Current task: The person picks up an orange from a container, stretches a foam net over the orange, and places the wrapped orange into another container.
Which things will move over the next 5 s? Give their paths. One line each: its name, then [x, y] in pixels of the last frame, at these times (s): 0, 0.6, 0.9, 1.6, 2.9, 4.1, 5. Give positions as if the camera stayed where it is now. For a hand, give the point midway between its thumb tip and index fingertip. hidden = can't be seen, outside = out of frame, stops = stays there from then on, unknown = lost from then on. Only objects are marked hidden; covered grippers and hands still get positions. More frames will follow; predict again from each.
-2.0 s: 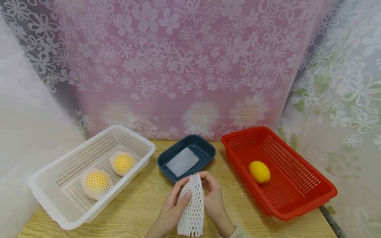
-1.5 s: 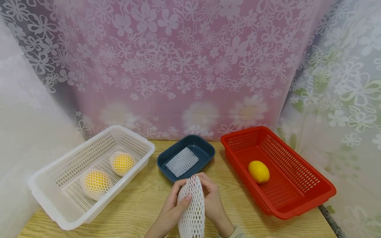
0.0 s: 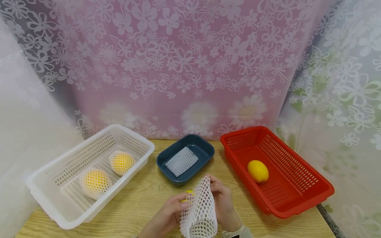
white foam net sleeve: [199, 210] [188, 203] [188, 197] [190, 199] [191, 201] [192, 202] [192, 205]
left hand: [195, 201] [181, 182] [179, 182] [181, 186] [186, 189] [195, 197] [195, 200]
right hand: [211, 187] [198, 190] [203, 180] [204, 183] [201, 190] stops

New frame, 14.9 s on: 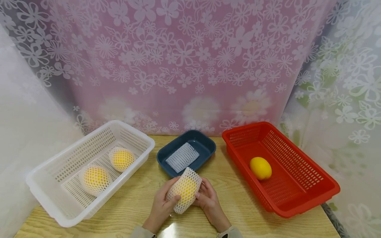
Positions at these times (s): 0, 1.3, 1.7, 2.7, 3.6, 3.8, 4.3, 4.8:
white foam net sleeve: [185, 190] [187, 191] [186, 195] [171, 201] [142, 198] [135, 196] [112, 188] [94, 184]
large yellow mango-like fruit: [185, 190] [187, 192] [186, 196] [171, 202] [143, 199] [136, 196] [113, 188] [95, 184]
left hand: [184, 186] [186, 190] [185, 190] [176, 198] [144, 196] [137, 194] [115, 184] [97, 178]
right hand: [199, 184] [198, 185] [194, 190] [190, 188] [162, 195] [156, 193] [134, 183] [116, 180]

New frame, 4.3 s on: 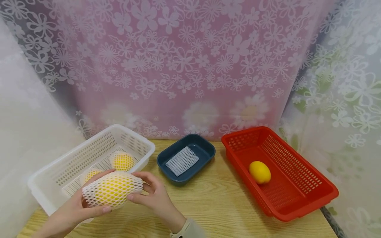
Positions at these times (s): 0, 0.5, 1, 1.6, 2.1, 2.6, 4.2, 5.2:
white foam net sleeve: [113, 190] [96, 186] [81, 189] [65, 195] [75, 191] [73, 191] [76, 201] [77, 202]
large yellow mango-like fruit: [114, 190] [97, 186] [82, 190] [64, 195] [73, 190] [72, 191] [77, 201] [77, 204]
left hand: [115, 186] [98, 180] [86, 182] [71, 186] [80, 185] [82, 190] unknown
right hand: [134, 185] [117, 182] [108, 184] [98, 182] [99, 179] [80, 193] [88, 196] [91, 197]

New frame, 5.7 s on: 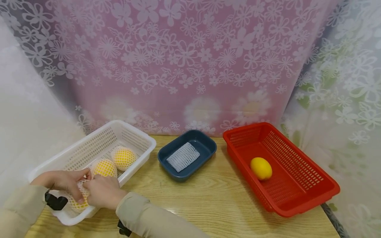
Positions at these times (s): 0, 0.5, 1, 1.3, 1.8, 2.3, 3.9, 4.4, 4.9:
yellow lemon-like fruit: [261, 169] [261, 169] [261, 169] [261, 169] [261, 169] [261, 169] [264, 171] [266, 164] [271, 152]
right hand: [94, 195] [91, 196] [93, 188] [108, 182] [162, 170] [222, 167] [266, 161] [271, 158] unknown

